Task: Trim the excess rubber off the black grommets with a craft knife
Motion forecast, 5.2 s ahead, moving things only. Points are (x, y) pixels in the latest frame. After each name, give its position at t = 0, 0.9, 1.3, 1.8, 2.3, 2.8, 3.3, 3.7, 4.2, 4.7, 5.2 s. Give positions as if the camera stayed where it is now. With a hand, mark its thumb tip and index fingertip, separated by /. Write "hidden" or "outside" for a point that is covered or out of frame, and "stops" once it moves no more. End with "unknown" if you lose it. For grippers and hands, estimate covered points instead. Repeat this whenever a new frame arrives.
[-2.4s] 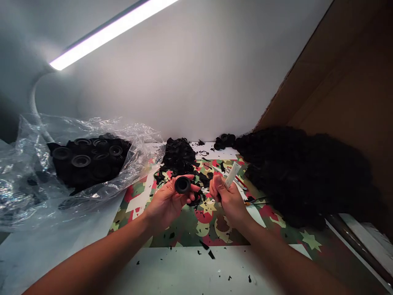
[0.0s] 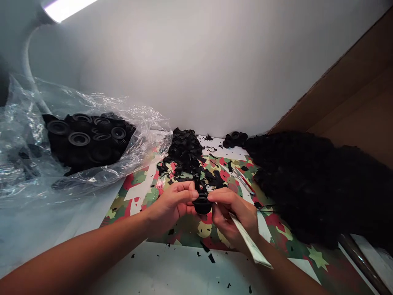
white craft knife: (247, 238) (230, 242) (235, 220) (233, 213) (249, 164) (206, 178) (190, 133) (225, 135) (216, 156) (202, 188) (232, 182)
black rubber grommet: (203, 203) (197, 205) (199, 203) (201, 194) hidden hidden hidden hidden hidden hidden hidden
clump of untrimmed black grommets: (235, 139) (235, 139) (235, 139) (235, 139) (235, 139) (235, 139) (235, 139) (238, 135) (228, 150) (204, 185) (213, 204)
left hand: (201, 196)/(193, 199) (201, 199)/(196, 199) (200, 199)/(197, 196) (199, 189)/(197, 188) (186, 137)/(187, 138) (195, 200)/(198, 193) (179, 141)/(188, 137) (184, 188)/(194, 189) (182, 194)/(189, 196) (186, 195)/(194, 188) (178, 190)/(180, 192)
right hand: (215, 203)/(209, 202) (211, 208)/(198, 204) (211, 202)/(202, 201) (214, 194)/(205, 189) (242, 162)/(233, 162) (209, 184)/(211, 180) (191, 140)/(194, 135) (228, 138)/(231, 134) unknown

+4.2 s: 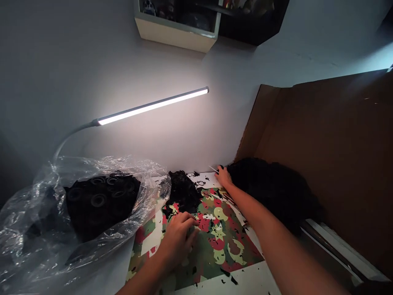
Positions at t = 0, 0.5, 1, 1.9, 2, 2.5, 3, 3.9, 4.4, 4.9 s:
white craft knife: (207, 188) (207, 218) (225, 204) (224, 198) (228, 202) (219, 220) (225, 221) (221, 217) (221, 208) (217, 212)
clump of untrimmed black grommets: (214, 181) (210, 208) (220, 208) (220, 208) (220, 208) (220, 208) (220, 208) (220, 208) (220, 208) hidden
left hand: (193, 227)/(198, 229) (195, 231)/(200, 222) (189, 225)/(191, 227) (199, 221)/(198, 211) (203, 226)/(199, 212) (209, 237)/(200, 213) (203, 226)/(199, 220) (203, 230)/(200, 225) (203, 228)/(197, 227) (203, 225)/(201, 215)

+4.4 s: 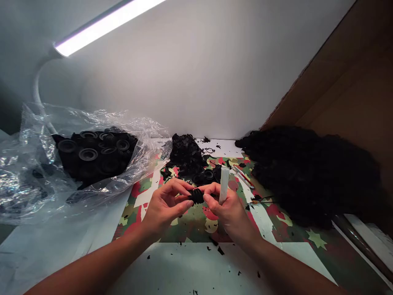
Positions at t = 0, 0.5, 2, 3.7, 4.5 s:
white craft knife: (224, 184) (216, 188) (225, 189) hidden (240, 163)
left hand: (193, 202)/(187, 200) (194, 199)/(197, 187) (192, 199)/(192, 186) (87, 124)/(83, 119) (134, 126)/(126, 123)
right hand: (203, 193)/(204, 200) (201, 193)/(197, 184) (200, 198)/(199, 193) unknown

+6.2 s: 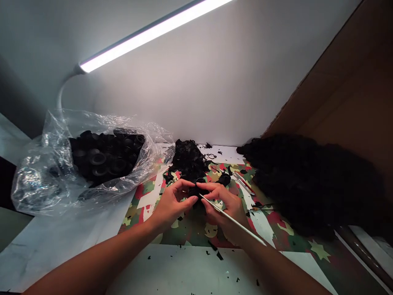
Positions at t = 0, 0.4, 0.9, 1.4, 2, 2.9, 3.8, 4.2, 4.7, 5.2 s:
white craft knife: (231, 218) (230, 220) (233, 194) (241, 194) (203, 215) (195, 226) (237, 196) (234, 212) (233, 217) (239, 199)
black rubber grommet: (195, 193) (195, 193) (193, 191) (191, 186) (194, 196) stops
black rubber sheet piece: hidden hidden (207, 195) (207, 195) hidden hidden (216, 199) (205, 219) stops
left hand: (197, 196)/(195, 188) (198, 197)/(196, 189) (197, 197)/(191, 186) (189, 185)/(192, 177) (198, 205)/(200, 184) (194, 205)/(195, 202) (197, 201)/(190, 198) (198, 202)/(194, 200) (197, 204)/(191, 203) (198, 203)/(191, 199)
right hand: (205, 200)/(206, 203) (206, 200)/(205, 207) (218, 181)/(217, 186) (219, 186)/(223, 191) (199, 197)/(196, 195) (208, 200)/(196, 201) (222, 179)/(210, 184) (206, 199)/(206, 200) (204, 204)/(204, 210) (211, 188)/(216, 196)

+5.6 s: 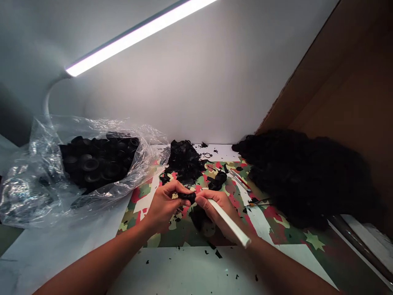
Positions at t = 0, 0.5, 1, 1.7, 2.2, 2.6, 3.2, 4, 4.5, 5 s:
white craft knife: (227, 219) (235, 229) (208, 228) (220, 217) (206, 218) (224, 191) (202, 218) (223, 215) (244, 204) (235, 223)
black rubber grommet: (189, 197) (190, 197) (188, 190) (187, 195) (188, 200) (191, 206) (187, 203) (191, 195) (189, 196) (187, 196)
left hand: (193, 201)/(188, 195) (187, 194)/(192, 191) (195, 197)/(194, 184) (194, 199)/(192, 192) (197, 205)/(196, 198) (197, 209)/(193, 207) (197, 208)/(194, 209) (196, 202)/(192, 192) (192, 197)/(190, 194) (192, 198)/(191, 195)
right hand: (197, 195)/(197, 209) (199, 196)/(197, 210) (195, 203)/(195, 208) (199, 190)/(201, 198) (195, 199)/(194, 202) (215, 177)/(217, 183) (194, 202)/(193, 206) (198, 192)/(200, 203) (219, 180)/(201, 179) (202, 205)/(200, 209)

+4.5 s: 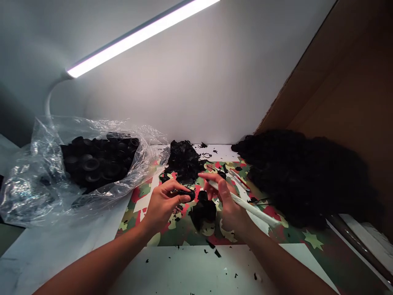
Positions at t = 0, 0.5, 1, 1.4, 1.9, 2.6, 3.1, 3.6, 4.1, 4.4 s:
white craft knife: (243, 203) (233, 221) (230, 227) (235, 188) (236, 193) (227, 193) (235, 192) (239, 188) (225, 201) (228, 207)
black rubber sheet piece: (203, 211) (203, 211) (203, 211) (203, 211) (203, 211) (203, 211) (203, 211) (203, 211) (194, 202) (193, 201)
left hand: (191, 196)/(189, 193) (191, 197)/(191, 195) (193, 201)/(192, 197) (193, 205)/(194, 197) (196, 205)/(198, 193) (194, 202)/(188, 190) (166, 173)/(171, 167) (169, 177)/(172, 173) (186, 194)/(190, 190) (192, 198)/(188, 176)
right hand: (218, 179)/(200, 179) (200, 204)/(199, 208) (200, 201)/(197, 207) (210, 178)/(210, 183) (206, 184)/(210, 190) (199, 190)/(200, 197) (203, 188)/(203, 194) (210, 176)/(210, 180) (199, 193)/(200, 198) (200, 194)/(202, 202)

